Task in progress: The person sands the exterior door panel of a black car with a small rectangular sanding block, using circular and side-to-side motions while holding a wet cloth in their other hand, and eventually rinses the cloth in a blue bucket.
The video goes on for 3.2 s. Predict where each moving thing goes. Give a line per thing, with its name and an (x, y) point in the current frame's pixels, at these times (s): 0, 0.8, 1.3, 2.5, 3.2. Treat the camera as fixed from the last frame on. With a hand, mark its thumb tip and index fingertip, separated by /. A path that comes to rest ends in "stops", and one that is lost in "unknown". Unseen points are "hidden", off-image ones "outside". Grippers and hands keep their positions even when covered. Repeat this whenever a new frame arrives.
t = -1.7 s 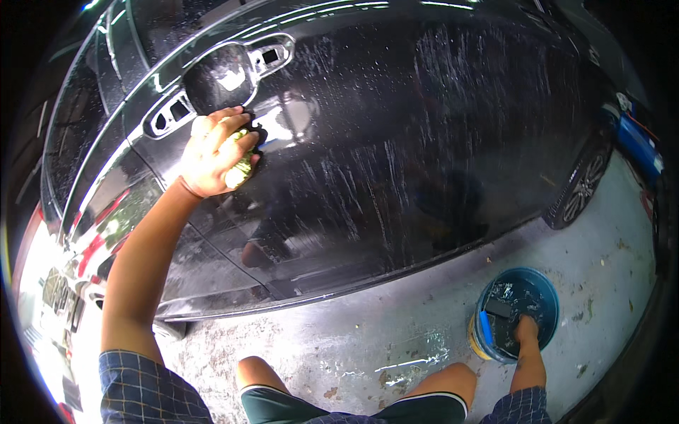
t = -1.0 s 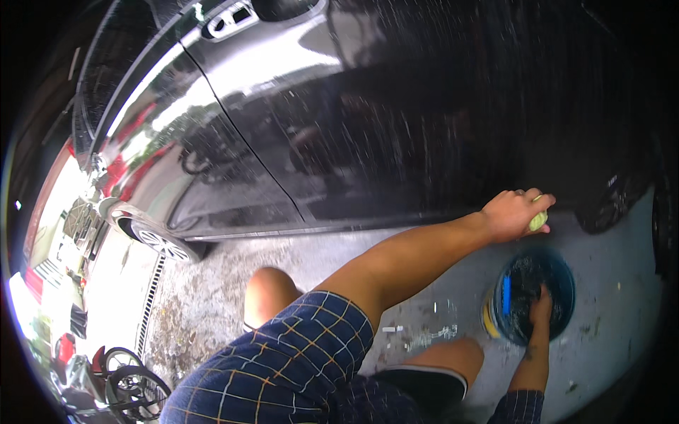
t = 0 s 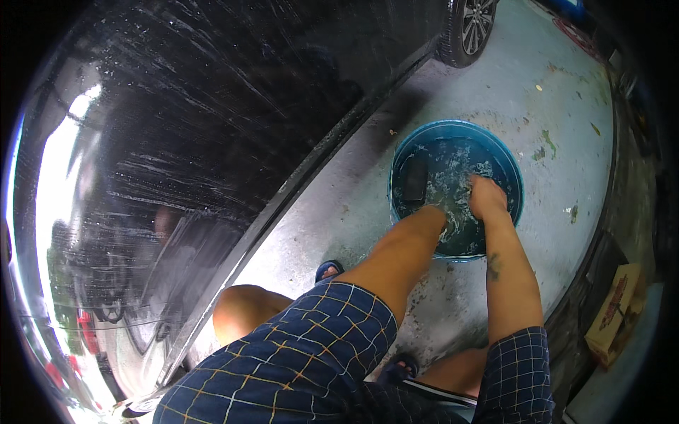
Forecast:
yellow-green cloth: (466, 205) (463, 221) (468, 217) (543, 245) (527, 251)
blue plastic bucket: (456, 191) (456, 191) (456, 183) (542, 247) (542, 236)
small rectangular sanding block: hidden (474, 190) hidden hidden (551, 263)
left hand: (443, 227)/(441, 211) (459, 235)/(453, 213) (463, 237)/(459, 217) (534, 266)/(543, 247) (510, 256)/(513, 242)
right hand: (477, 196)/(472, 181) (482, 190)/(479, 179) (489, 211)/(479, 196) (568, 275)/(563, 262) (556, 273)/(555, 265)

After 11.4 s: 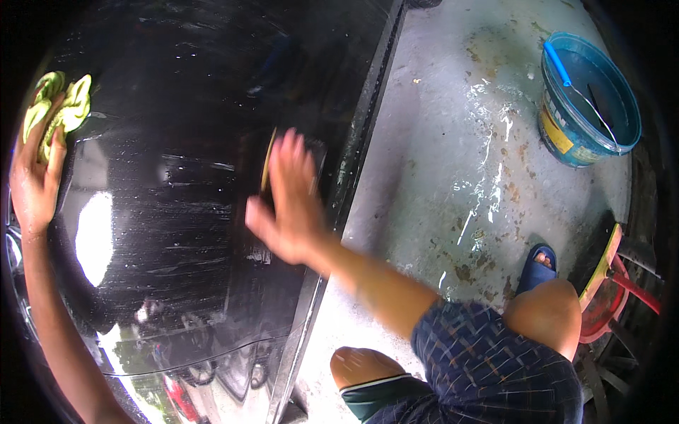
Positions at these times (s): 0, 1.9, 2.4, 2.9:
small rectangular sanding block: (289, 164) (303, 244) (302, 208) (308, 158)
right hand: (248, 207)/(282, 143) (277, 254)/(303, 205) (273, 229)/(307, 180) (269, 186)/(312, 135)

